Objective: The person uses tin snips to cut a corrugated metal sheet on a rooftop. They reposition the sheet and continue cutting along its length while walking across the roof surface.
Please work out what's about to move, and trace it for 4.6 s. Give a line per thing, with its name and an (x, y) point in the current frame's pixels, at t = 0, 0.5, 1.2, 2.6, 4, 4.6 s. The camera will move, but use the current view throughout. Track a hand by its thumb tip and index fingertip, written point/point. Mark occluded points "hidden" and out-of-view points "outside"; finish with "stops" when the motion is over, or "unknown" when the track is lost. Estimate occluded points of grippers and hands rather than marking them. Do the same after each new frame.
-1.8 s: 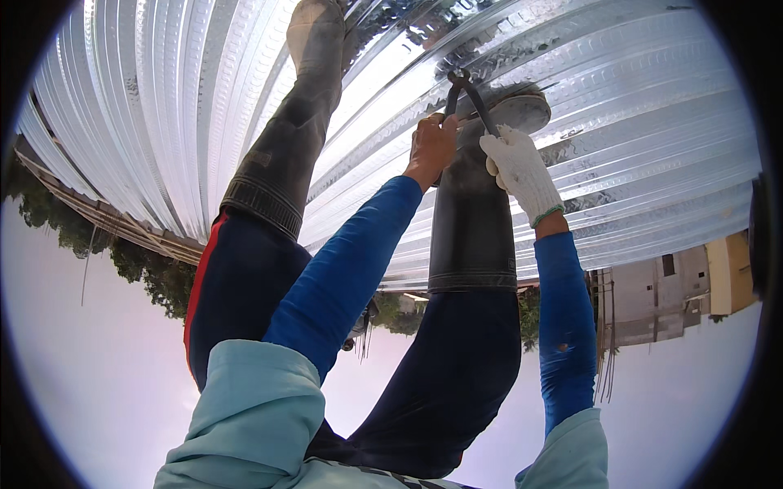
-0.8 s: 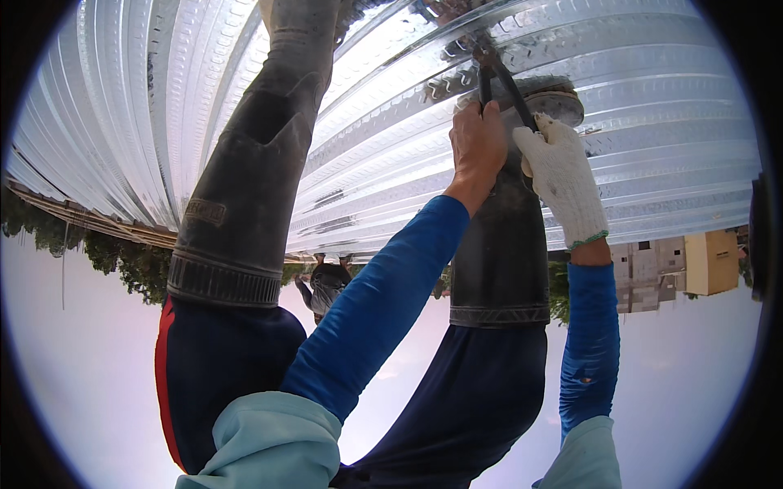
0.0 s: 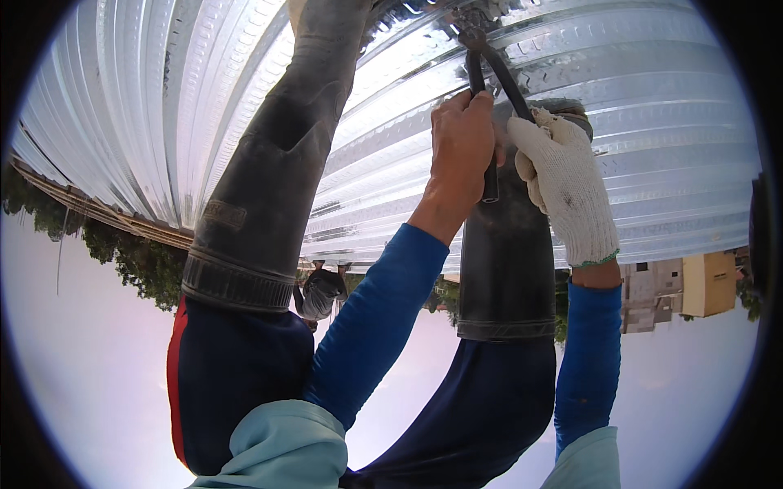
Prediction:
black long-handled pincers: (492, 83) (482, 44) (477, 44) (457, 65) (472, 58) (476, 60)
left hand: (487, 95)/(498, 113) (468, 56)/(478, 59) (467, 56)/(484, 70) (462, 24)/(477, 38) (456, 26)/(491, 31) (459, 22)/(484, 33)
right hand: (517, 122)/(522, 148) (523, 78)/(516, 75) (509, 84)/(519, 93) (476, 72)/(475, 67) (500, 75)/(486, 79) (486, 72)/(496, 99)

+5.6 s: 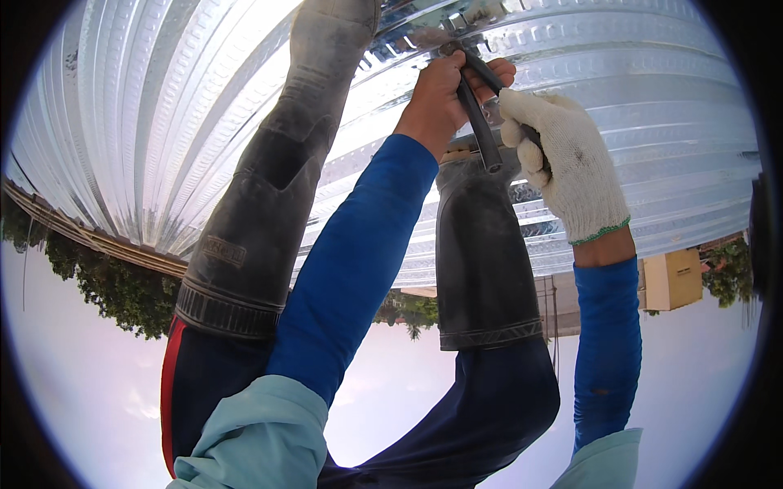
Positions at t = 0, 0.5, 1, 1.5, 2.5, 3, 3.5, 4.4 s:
black long-handled pincers: (480, 90) (452, 97) (455, 102) (457, 98) (473, 92) (469, 101) (459, 98) (454, 97)
left hand: (450, 51)/(484, 59) (437, 61)/(471, 70) (432, 58)/(469, 69) (444, 69)/(465, 84) (449, 54)/(480, 61) (449, 59)/(479, 73) (443, 58)/(469, 69) (444, 56)/(471, 66)
right hand: (515, 102)/(505, 105) (477, 111)/(488, 137) (471, 113)/(477, 135) (502, 102)/(499, 119) (507, 95)/(503, 110) (489, 114)/(490, 142) (503, 104)/(501, 119) (466, 108)/(472, 131)

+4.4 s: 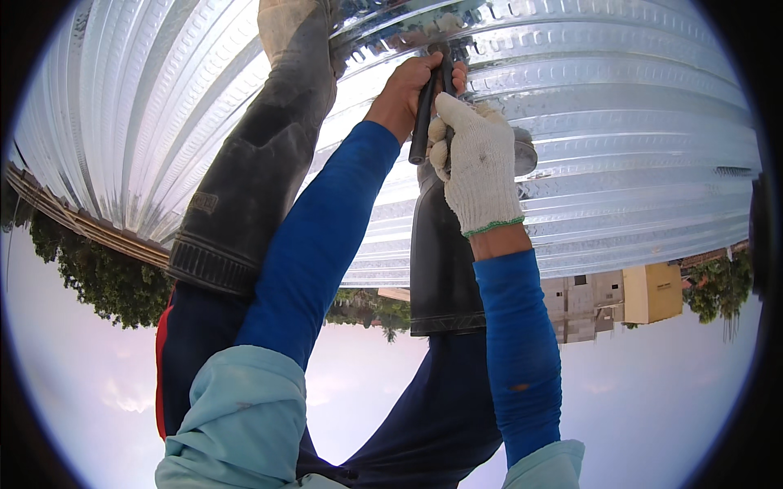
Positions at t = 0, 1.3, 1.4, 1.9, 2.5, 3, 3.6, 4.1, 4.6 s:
black long-handled pincers: (438, 90) (470, 142) (470, 142) (474, 143) (475, 144) (470, 142) (473, 147) stops
left hand: (434, 54)/(458, 65) (466, 115)/(468, 136) (465, 113)/(469, 133) (463, 110)/(474, 129) (463, 109)/(477, 131) (462, 109)/(472, 123) (486, 119)/(487, 127) stops
right hand: (447, 98)/(452, 120) (496, 165)/(497, 179) (495, 163)/(494, 176) (488, 159)/(488, 172) (492, 160)/(490, 168) (484, 156)/(487, 165) (482, 156)/(484, 169) (491, 157)/(480, 174) (484, 171)/(479, 179)

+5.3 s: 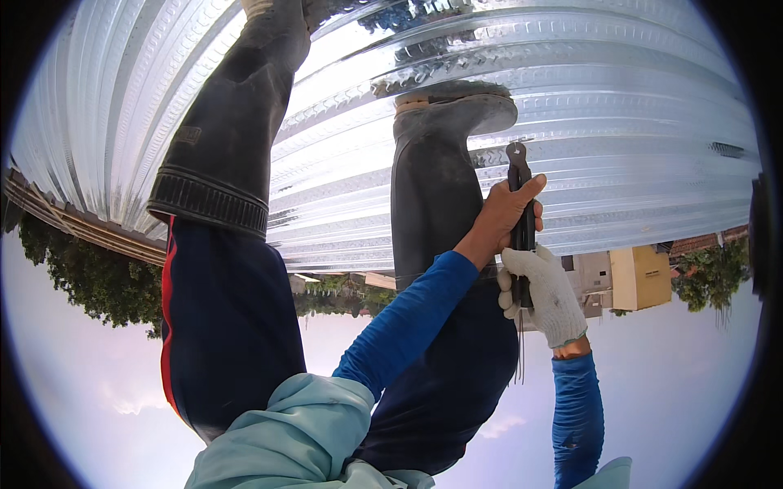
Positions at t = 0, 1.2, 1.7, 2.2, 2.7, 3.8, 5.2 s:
black long-handled pincers: (522, 214) (453, 101) (454, 98) (462, 105) (464, 105) (460, 104) (452, 93)
left hand: (541, 172)/(533, 193) (446, 72)/(461, 90) (454, 68)/(467, 91) (458, 63)/(463, 82) (456, 64)/(469, 87) (442, 68)/(468, 81) (442, 64)/(469, 79)
right hand: (514, 247)/(510, 254) (461, 114)/(461, 122) (455, 103)/(452, 120) (467, 83)/(450, 103) (468, 95)/(448, 106) (466, 95)/(455, 107) (455, 92)/(437, 103)

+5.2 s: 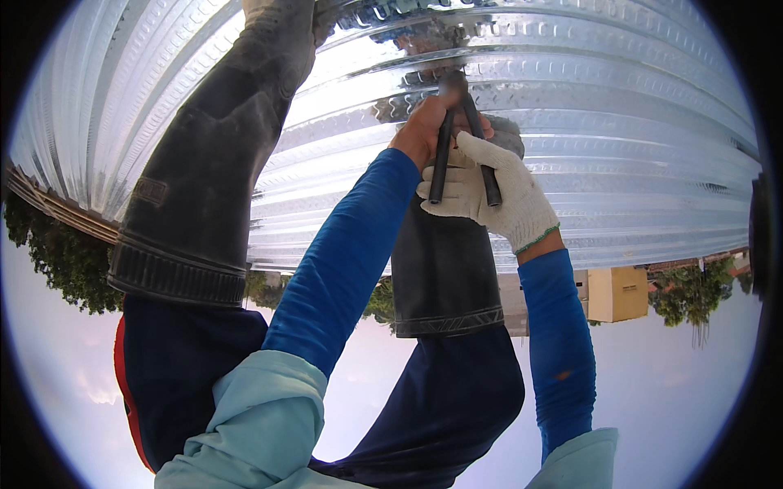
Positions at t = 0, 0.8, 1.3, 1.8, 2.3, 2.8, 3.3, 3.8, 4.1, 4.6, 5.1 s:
right hand: (471, 139)/(448, 145) (447, 129)/(438, 138) (471, 136)/(457, 149) (470, 139)/(461, 145) (468, 141)/(459, 146) (481, 140)/(469, 135) (471, 148)/(441, 163) (469, 145)/(445, 165) (461, 147)/(449, 167) (458, 145)/(445, 161) (450, 150)/(453, 166)

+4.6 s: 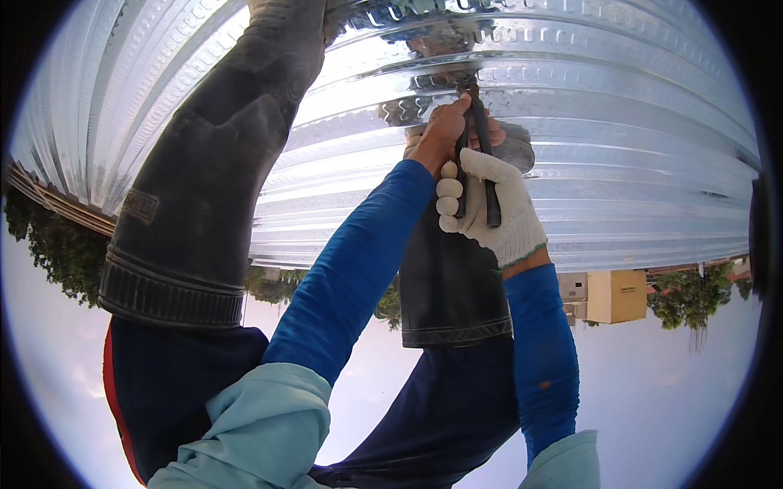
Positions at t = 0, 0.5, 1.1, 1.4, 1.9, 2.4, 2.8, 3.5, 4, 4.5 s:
right hand: (470, 153)/(457, 168) (462, 157)/(465, 174) (498, 177)/(475, 183) (482, 166)/(468, 172) (493, 180)/(476, 168) (489, 166)/(475, 167) (491, 157)/(473, 162) (478, 148)/(453, 161) (478, 140)/(454, 158) (484, 142)/(472, 152)

